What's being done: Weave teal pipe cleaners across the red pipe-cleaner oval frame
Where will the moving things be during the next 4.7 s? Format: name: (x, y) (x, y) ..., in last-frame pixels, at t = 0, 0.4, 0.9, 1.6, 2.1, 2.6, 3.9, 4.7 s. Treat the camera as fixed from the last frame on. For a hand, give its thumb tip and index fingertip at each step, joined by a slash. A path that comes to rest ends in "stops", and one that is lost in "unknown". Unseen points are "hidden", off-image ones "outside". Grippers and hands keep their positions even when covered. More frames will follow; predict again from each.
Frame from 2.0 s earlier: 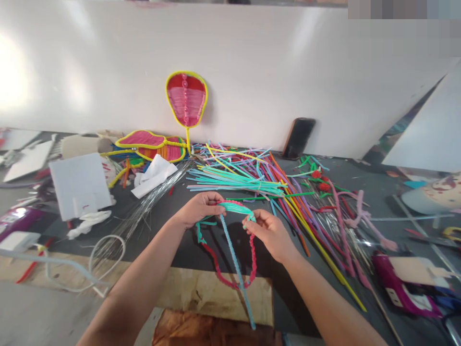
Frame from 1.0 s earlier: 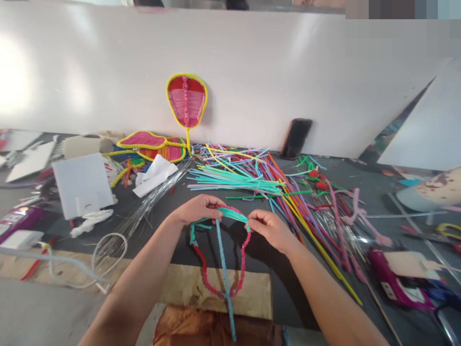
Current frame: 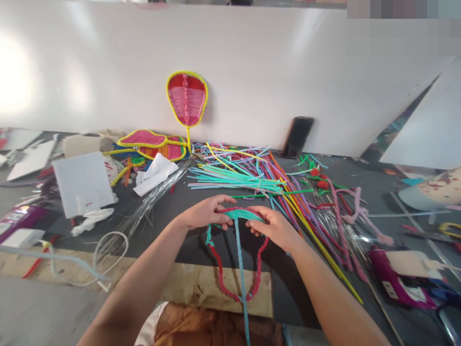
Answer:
red pipe-cleaner oval frame with teal weave and blue stem: (239, 254) (245, 243) (244, 242) (242, 239) (243, 241) (243, 242) (246, 249) (243, 251)
left hand: (232, 221)/(237, 204) (224, 196)/(230, 199) (224, 201)/(221, 210) (222, 199)/(223, 210) (219, 202)/(219, 210) (219, 203)/(217, 210) (225, 217)/(226, 215) (224, 212)/(227, 217)
right hand: (250, 221)/(244, 210) (258, 211)/(256, 213) (260, 210)/(258, 213) (258, 210)/(256, 215) (258, 211)/(255, 214) (256, 212)/(252, 213) (229, 225)/(228, 225) (230, 215)/(225, 210)

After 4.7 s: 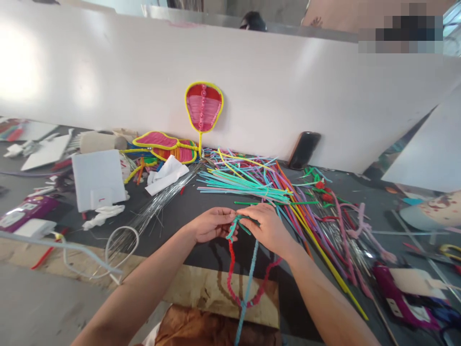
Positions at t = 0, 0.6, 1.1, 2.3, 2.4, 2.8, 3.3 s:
left hand: (237, 215)/(238, 221) (237, 223)/(235, 226) (239, 219)/(235, 226) (239, 217)/(235, 220) (238, 217)/(235, 219) (238, 217)/(235, 221) (243, 222)/(240, 211)
right hand: (242, 219)/(236, 213) (241, 222)/(234, 219) (244, 220)/(237, 216) (240, 229)/(242, 223) (236, 235)/(243, 229) (247, 223)/(245, 225) (244, 213)/(242, 213)

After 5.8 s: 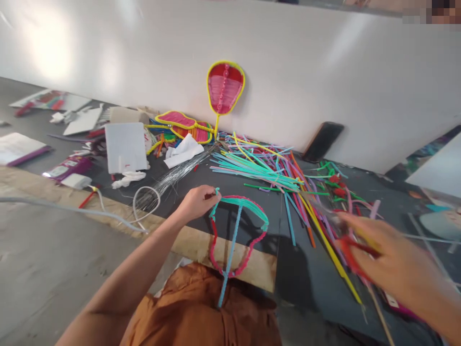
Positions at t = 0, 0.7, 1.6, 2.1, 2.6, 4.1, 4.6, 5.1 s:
red pipe-cleaner oval frame with teal weave and blue stem: (235, 235) (232, 239) (232, 239) (231, 239) (234, 235) (240, 215) (239, 224) (239, 223)
scissors with red and yellow handles: hidden (245, 228) (242, 221) (292, 212) hidden (303, 214) stops
left hand: (220, 196)/(217, 201) (218, 194)/(217, 196) (220, 193)/(219, 197) (198, 189)/(197, 175) (225, 200)/(226, 199) (229, 179)/(229, 175) (266, 206)/(268, 204) (266, 205)/(264, 210)

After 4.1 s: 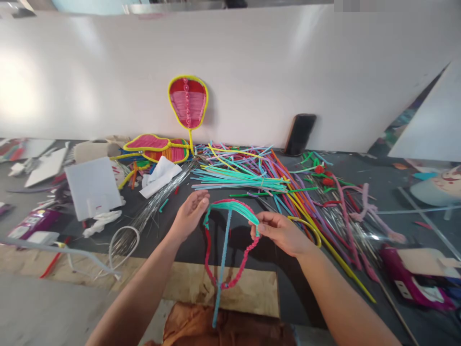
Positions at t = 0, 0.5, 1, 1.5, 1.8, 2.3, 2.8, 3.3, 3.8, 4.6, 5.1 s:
red pipe-cleaner oval frame with teal weave and blue stem: (227, 242) (226, 254) (226, 252) (226, 250) (226, 251) (218, 244) (215, 237) (219, 240) (225, 248) stops
scissors with red and yellow handles: (294, 223) (294, 223) (294, 223) (294, 223) (294, 223) (285, 224) (296, 240) (273, 248) (267, 243) (283, 230) (300, 235)
left hand: (209, 201)/(211, 195) (252, 227)/(254, 222) (252, 224)/(250, 230) (252, 223)/(252, 230) (250, 226)/(252, 228) (242, 215)/(243, 218) (230, 206)/(235, 205) (231, 207)/(235, 208) (235, 214)/(244, 211) (238, 213)/(242, 214) (236, 211)/(239, 213)
right hand: (256, 226)/(252, 227) (259, 231)/(252, 226) (258, 229)/(256, 232) (261, 223)/(260, 227) (260, 220)/(259, 224) (295, 235)/(291, 222) (296, 247)/(295, 216) (266, 261)/(263, 225) (265, 246)/(261, 218) (280, 229)/(275, 220) (244, 218)/(244, 212)

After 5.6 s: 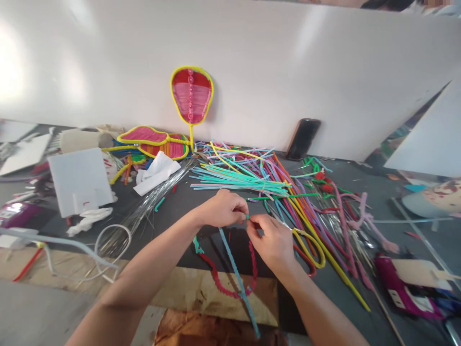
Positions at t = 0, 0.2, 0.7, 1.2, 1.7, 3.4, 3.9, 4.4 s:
red pipe-cleaner oval frame with teal weave and blue stem: (227, 253) (227, 253) (243, 226) (238, 246) (236, 253) (215, 243) (214, 248) (214, 248)
left hand: (242, 217)/(244, 220) (245, 216)/(245, 219) (224, 185)/(224, 179) (228, 207)/(229, 206) (230, 213)/(232, 210) (214, 205)/(214, 192) (201, 265)/(209, 246) (204, 267)/(217, 249)
right hand: (252, 221)/(249, 223) (250, 222)/(247, 217) (271, 207)/(266, 207) (254, 219)/(253, 204) (252, 220)/(247, 209) unknown

